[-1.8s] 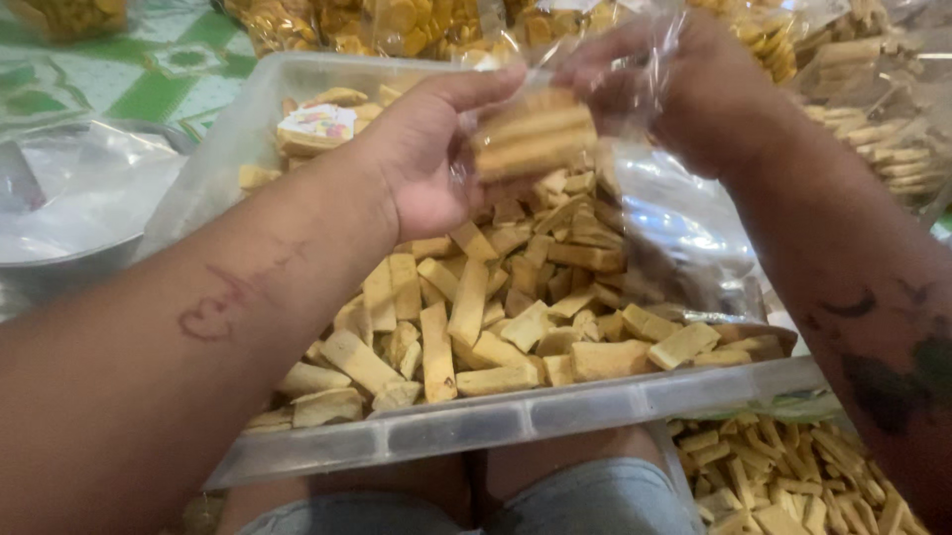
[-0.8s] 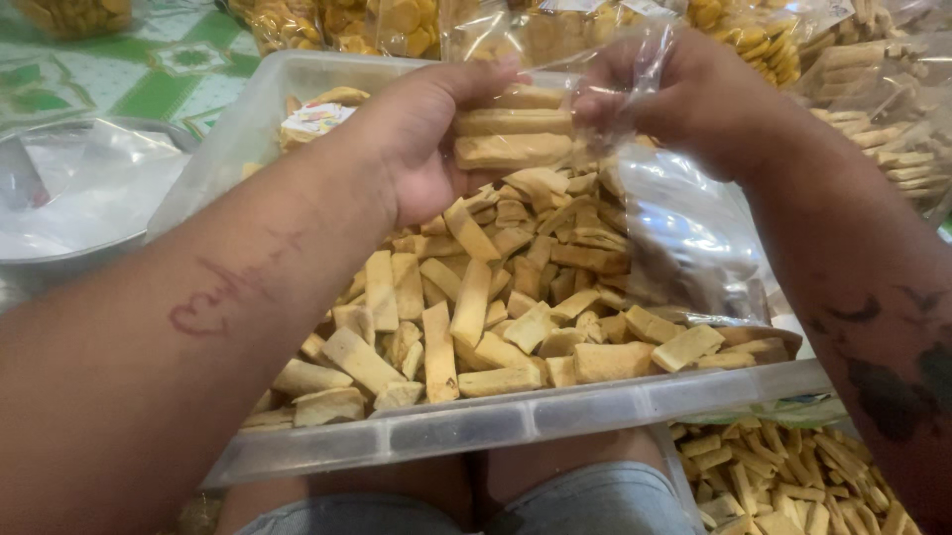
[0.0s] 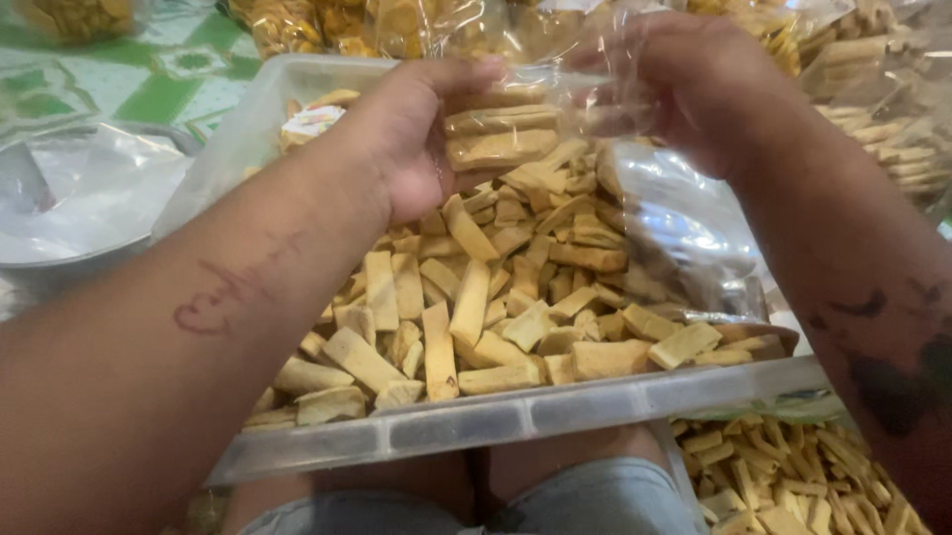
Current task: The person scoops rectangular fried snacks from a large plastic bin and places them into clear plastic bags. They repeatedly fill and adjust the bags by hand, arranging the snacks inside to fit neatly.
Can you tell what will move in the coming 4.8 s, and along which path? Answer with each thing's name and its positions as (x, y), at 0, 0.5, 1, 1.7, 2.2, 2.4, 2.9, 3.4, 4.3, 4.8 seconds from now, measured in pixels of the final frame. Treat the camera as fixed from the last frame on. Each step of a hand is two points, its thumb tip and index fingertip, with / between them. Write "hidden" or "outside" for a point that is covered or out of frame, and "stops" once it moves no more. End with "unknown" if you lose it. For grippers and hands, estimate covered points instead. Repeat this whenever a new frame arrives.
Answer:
clear plastic bag of snack sticks: (528, 113) (516, 135) (518, 110) (507, 111) (506, 123) (506, 103) (507, 92) (505, 97) (477, 85) (513, 123)
left hand: (492, 66)/(506, 81) (479, 82)/(517, 105) (479, 82)/(498, 96) (476, 85)/(499, 101) (485, 103)/(498, 111) (481, 90)/(495, 93) (476, 58)/(486, 71) (472, 33)/(486, 58) (450, 26)/(465, 42) (493, 68)/(504, 91)
right hand: (611, 82)/(584, 70) (554, 158)/(519, 123) (552, 131)/(541, 102) (540, 151)/(530, 117) (543, 161)/(529, 125) (543, 140)/(538, 122) (537, 130)/(545, 80) (563, 98)/(568, 70) (600, 122)/(588, 117) (463, 297)/(363, 285)

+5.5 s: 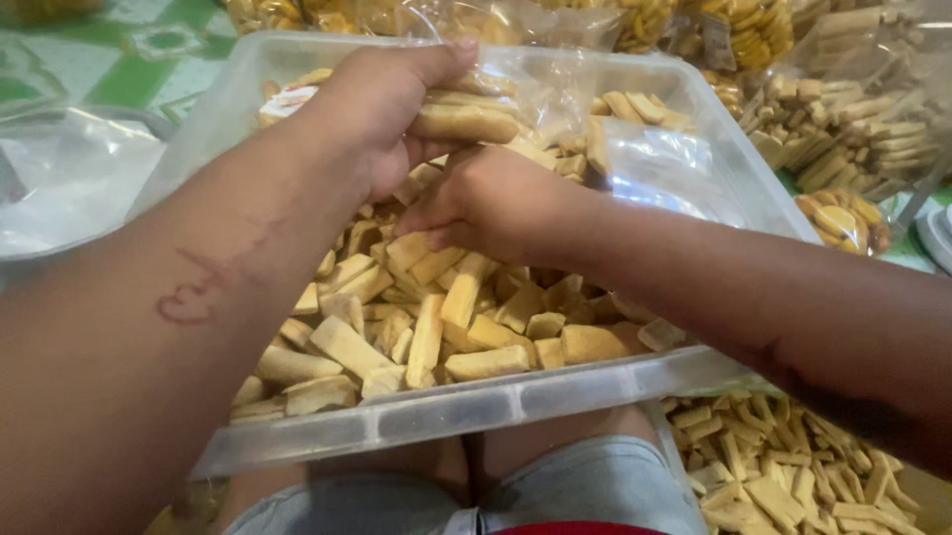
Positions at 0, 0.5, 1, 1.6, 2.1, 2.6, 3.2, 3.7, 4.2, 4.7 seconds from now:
clear plastic bag of snack sticks: (498, 97) (460, 75) (489, 54) (477, 60) (479, 63) (495, 89) (499, 100) (503, 103) (508, 105) (510, 112)
rectangular fried snack stick: hidden (508, 113) (590, 21) hidden hidden hidden hidden hidden hidden hidden
small bunch of fried snack sticks: hidden hidden hidden hidden hidden (460, 324) (445, 349) (443, 340) (448, 322) (451, 313)
left hand: (462, 45)/(477, 69) (431, 11)/(449, 37) outside/(450, 25) (435, 13)/(442, 37) (438, 8)/(452, 26) (462, 39)/(478, 48) (467, 47)/(482, 62) (474, 53)/(491, 73) (481, 56)/(491, 73) (480, 59)/(488, 76)
right hand: (435, 254)/(403, 234) (547, 112)/(537, 113) outside (575, 48)/(559, 13) (522, 320)/(436, 274) (496, 333)/(440, 297) (475, 376)/(364, 350) (469, 361)/(403, 347) (474, 356)/(408, 306) (472, 346)/(412, 314)

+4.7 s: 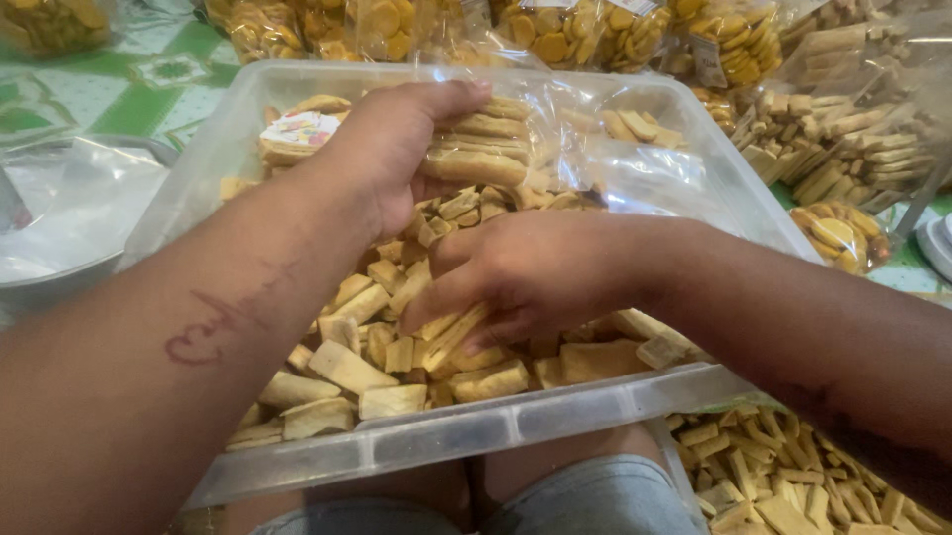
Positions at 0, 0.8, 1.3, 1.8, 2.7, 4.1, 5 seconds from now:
clear plastic bag of snack sticks: (506, 134) (498, 114) (477, 85) (510, 105) (519, 114) (490, 89) (490, 99)
small bunch of fried snack sticks: (452, 333) (445, 255) (594, 37) (509, 58) (513, 66) hidden hidden
left hand: (476, 84)/(484, 99) (465, 66)/(479, 80) (428, 40)/(447, 58) (475, 50)/(482, 75) (474, 41)/(498, 66) (440, 18)/(451, 35) (452, 29)/(462, 54)
right hand: (473, 365)/(413, 335) (476, 257)/(429, 246) (623, 49)/(630, 42) (552, 74)/(530, 49) (549, 61)/(545, 51) (476, 313)/(436, 299) (506, 304)/(455, 302)

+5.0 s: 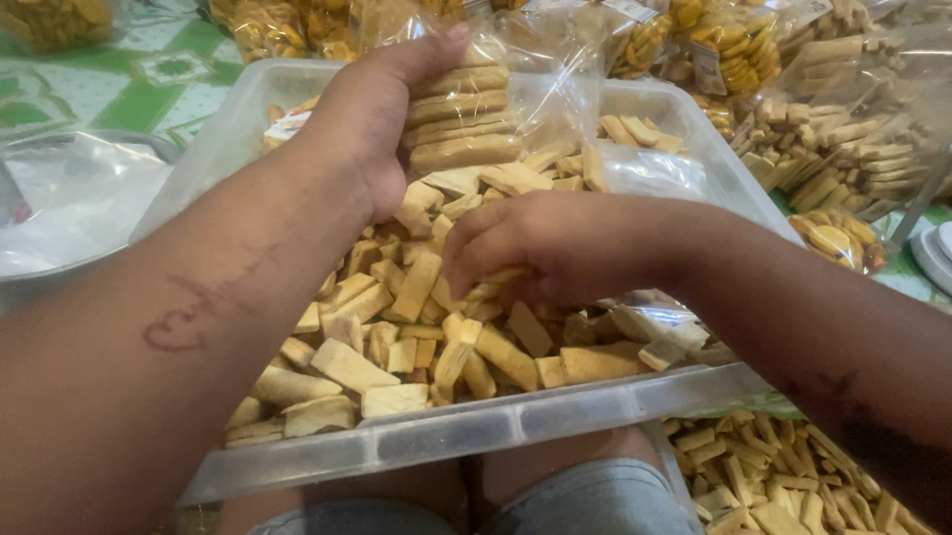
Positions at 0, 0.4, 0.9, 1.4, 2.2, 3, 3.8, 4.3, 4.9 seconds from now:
clear plastic bag of snack sticks: (494, 101) (485, 104) (472, 88) (502, 100) (504, 112) (520, 133) (531, 134) (515, 138) (484, 117)
rectangular fried snack stick: (498, 282) (500, 214) (607, 30) (569, 35) (482, 68) (484, 66) hidden hidden hidden
rectangular fried snack stick: (416, 285) (416, 285) (416, 285) (416, 285) (416, 285) (416, 285) (416, 285) (416, 285) (486, 226)
left hand: (458, 32)/(467, 56) (448, 28)/(463, 56) (427, 23)/(448, 45) (459, 29)/(471, 59) (463, 43)/(481, 64) (492, 77)/(507, 94) (495, 69)/(512, 100) (496, 72)/(511, 100) (469, 45)/(488, 64)
right hand: (508, 306)/(457, 303) (501, 233)/(480, 220) (657, 6)/(643, 31) (600, 40)/(611, 44) (576, 65)/(576, 47) (550, 85)/(542, 85) (551, 94)/(563, 66) (553, 99)/(570, 78) (452, 297)/(410, 296)

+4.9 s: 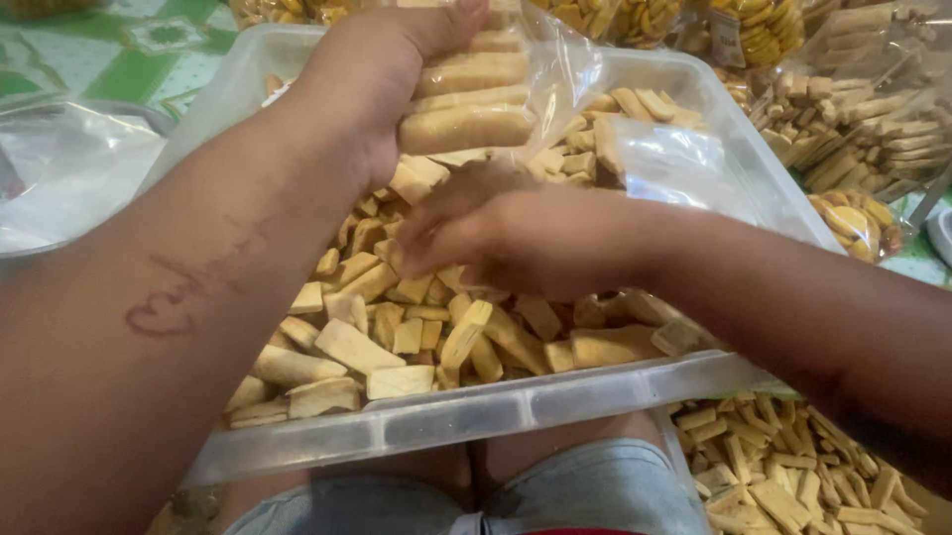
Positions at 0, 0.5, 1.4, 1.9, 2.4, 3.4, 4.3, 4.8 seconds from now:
clear plastic bag of snack sticks: (491, 82) (478, 79) (504, 67) (507, 93) (508, 116) (551, 107) (517, 104) (518, 95)
rectangular fried snack stick: (491, 201) (567, 136) (557, 14) (527, 46) (518, 59) hidden hidden hidden
left hand: outside/(496, 23) (442, 1)/(453, 17) outside/(492, 12) (478, 14)/(502, 53) (522, 56)/(531, 69) (503, 79)/(507, 92) (521, 152)/(509, 137) (511, 124)/(511, 121)
right hand: (454, 274)/(411, 273) (591, 130)/(574, 98) (599, 30)/(601, 15) (584, 62)/(572, 50) (592, 58)/(574, 69) outside/(615, 10) (529, 111)/(524, 113) (540, 108)/(534, 117)

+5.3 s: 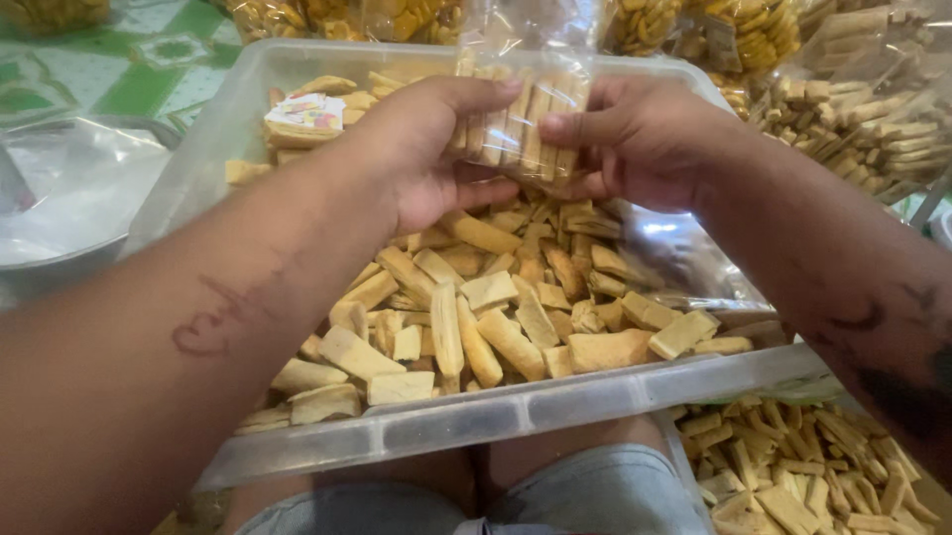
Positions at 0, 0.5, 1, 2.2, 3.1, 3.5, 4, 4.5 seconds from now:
clear plastic bag of snack sticks: (524, 101) (527, 93) (544, 96) (556, 61) (529, 87) (537, 76) (554, 90) (542, 143)
small printed paper label: hidden hidden hidden hidden (626, 38) (595, 52) (562, 67) hidden
left hand: (509, 100)/(513, 105) (526, 102)/(532, 98) (345, 103)/(313, 88) (523, 69)/(522, 68) (500, 91)/(506, 60) (503, 76)/(496, 21) (531, 112)/(543, 37) (455, 68)/outside
right hand: (545, 122)/(536, 124) (546, 116)/(548, 108) (567, 102)/(557, 93) (571, 92)/(573, 101) outside/(636, 13) outside (602, 62)/(583, 61) (565, 149)/(568, 171)

